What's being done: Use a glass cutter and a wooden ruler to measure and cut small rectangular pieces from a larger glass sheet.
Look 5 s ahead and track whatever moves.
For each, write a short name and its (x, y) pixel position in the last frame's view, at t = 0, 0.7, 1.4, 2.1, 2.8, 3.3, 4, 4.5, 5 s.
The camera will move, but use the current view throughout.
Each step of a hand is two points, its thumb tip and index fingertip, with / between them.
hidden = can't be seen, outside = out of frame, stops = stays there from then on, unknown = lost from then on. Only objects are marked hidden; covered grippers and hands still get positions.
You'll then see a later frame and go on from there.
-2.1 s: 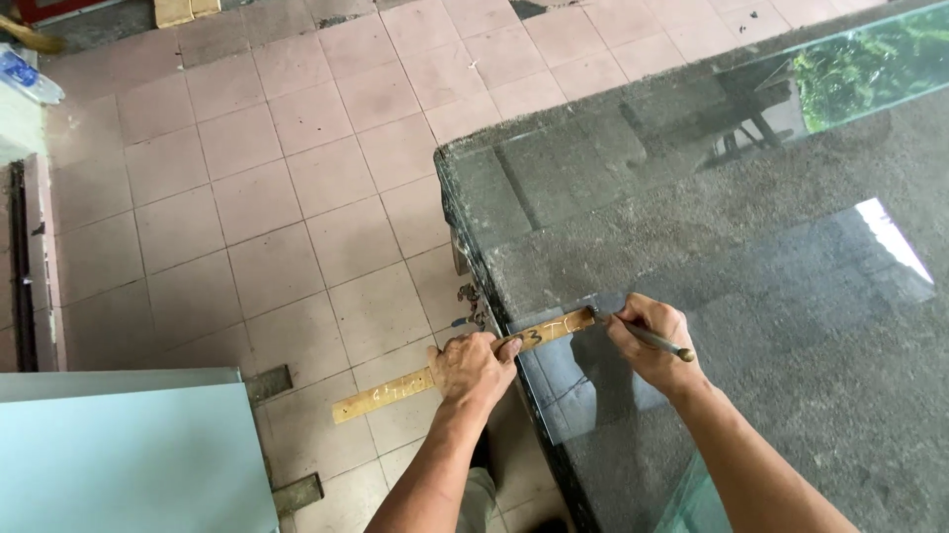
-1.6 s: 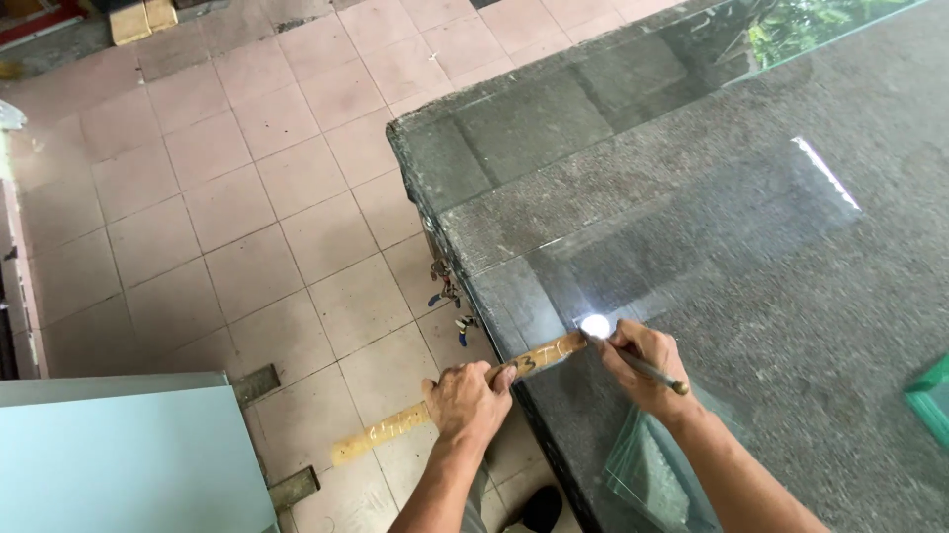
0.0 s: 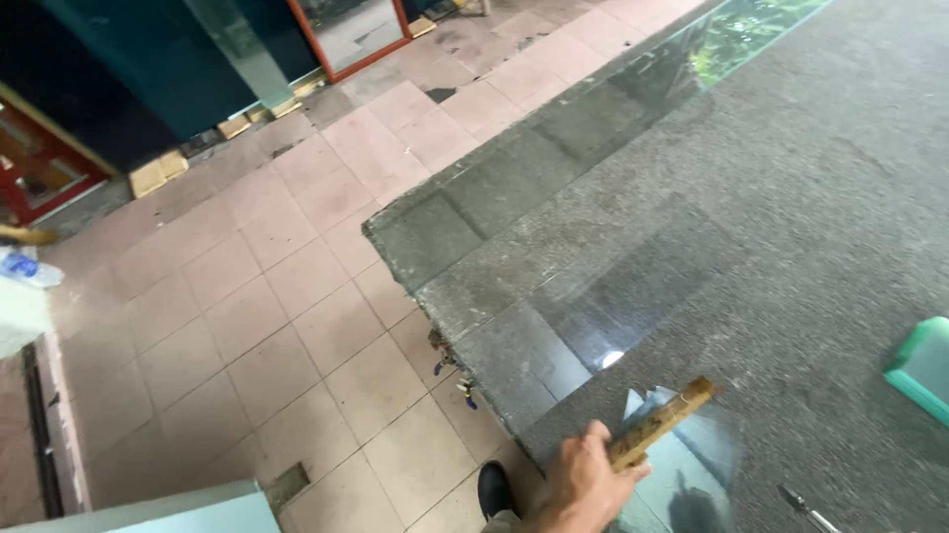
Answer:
wooden ruler: (601, 466) (417, 386) (421, 389) (452, 456) (452, 418) (407, 452) (432, 425) (402, 409) (392, 384)
metal glass cutter: hidden (579, 324) (563, 316) (616, 393) (700, 489) (724, 416) (753, 323) (702, 261) (685, 248)
clear glass sheet: (601, 308) (601, 308) (601, 308) (601, 308) (580, 327) (558, 320) (558, 320) (586, 330) (577, 325)
left hand: (641, 469)/(605, 453) (462, 350)/(445, 371) (466, 354)/(451, 373) (501, 417)/(484, 437) (476, 391)/(471, 402) (446, 457)/(442, 455) (446, 403)/(447, 420) (433, 372)/(426, 395) (432, 348)/(423, 373)

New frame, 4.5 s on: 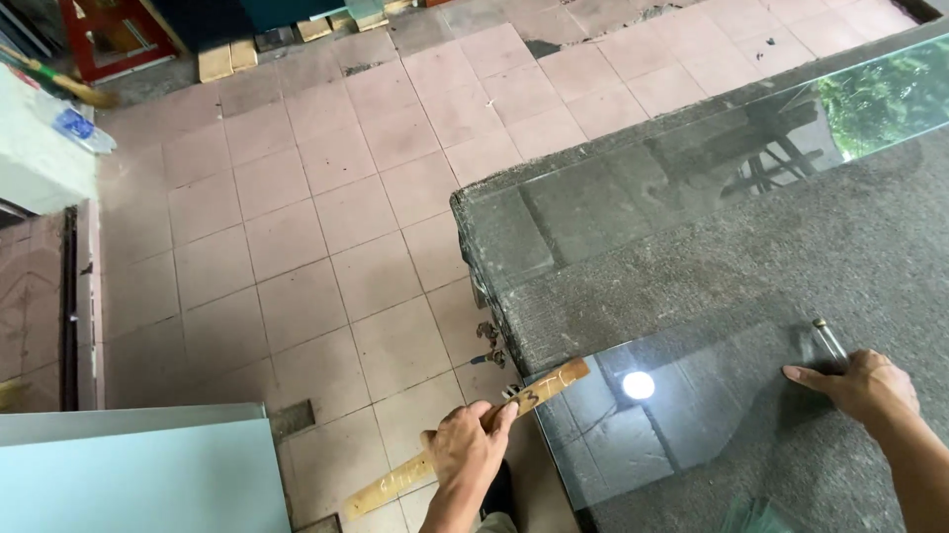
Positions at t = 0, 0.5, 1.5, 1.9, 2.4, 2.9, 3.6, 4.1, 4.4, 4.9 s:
wooden ruler: (467, 437) (464, 407) (468, 397) (468, 398) (473, 415) (491, 502) (482, 458) (558, 510) (501, 466) (447, 439)
metal glass cutter: (836, 352) (822, 332) (675, 374) (662, 378) (670, 400) (712, 507) (691, 462) (696, 527) outside (772, 359)
clear glass sheet: (682, 397) (669, 385) (680, 391) (680, 391) (680, 391) (680, 391) (628, 414) (652, 394) (652, 394) (643, 389)
small rectangular glass piece: hidden hidden hidden hidden hidden hidden hidden (629, 507) outside hidden
left hand: (511, 406)/(495, 427) (517, 380)/(498, 403) (523, 376)/(505, 392) (525, 376)/(504, 391) (532, 394)/(515, 408) (553, 478)/(530, 492) (515, 440)/(508, 437) (583, 521)/(572, 520) (511, 438)/(514, 460) (484, 402)/(468, 419)
right hand: (788, 373)/(846, 384) (774, 361)/(829, 373) (635, 359)/(640, 363) (624, 359)/(637, 366) (630, 380)/(646, 384) (667, 480)/(689, 484) (715, 462)/(696, 394) outside/(663, 528) outside (736, 385)/(781, 365)

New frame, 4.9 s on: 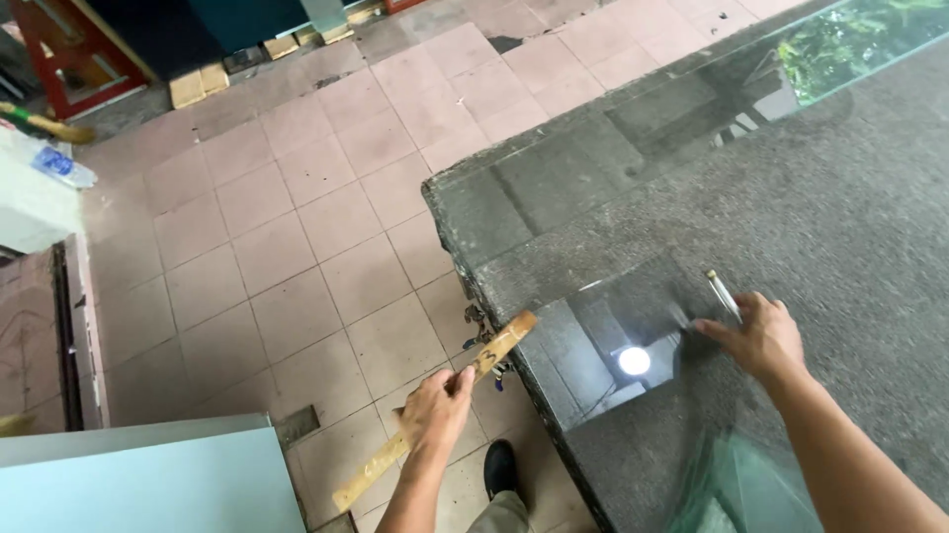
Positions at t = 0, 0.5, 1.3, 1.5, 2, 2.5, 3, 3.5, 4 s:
wooden ruler: (437, 410) (449, 377) (453, 370) (453, 369) (465, 399) (502, 489) (500, 408) (472, 423) (470, 425)
metal glass cutter: (728, 302) (687, 291) (622, 319) (619, 320) (640, 356) (687, 445) (688, 391) (632, 418) (829, 532)
clear glass sheet: (611, 341) (603, 352) (601, 352) (601, 352) (601, 352) (601, 352) (584, 364) (579, 349) (579, 349)
small rectangular glass piece: hidden hidden hidden hidden hidden hidden hidden (511, 394) (747, 487)
left hand: (468, 371)/(457, 390) (494, 347)/(483, 362) (498, 342)/(483, 358) (499, 341)/(484, 361) (512, 369)/(498, 385) (551, 456)/(527, 473) (521, 379)/(517, 382) (502, 416)/(503, 417) (471, 409)/(477, 417)
right hand: (698, 329)/(737, 307) (662, 313)/(698, 302) (587, 314)/(597, 317) (583, 313)/(598, 320) (606, 346)/(621, 350) (651, 431)/(666, 433) (682, 395)/(648, 333) (598, 417)/(604, 414) outside

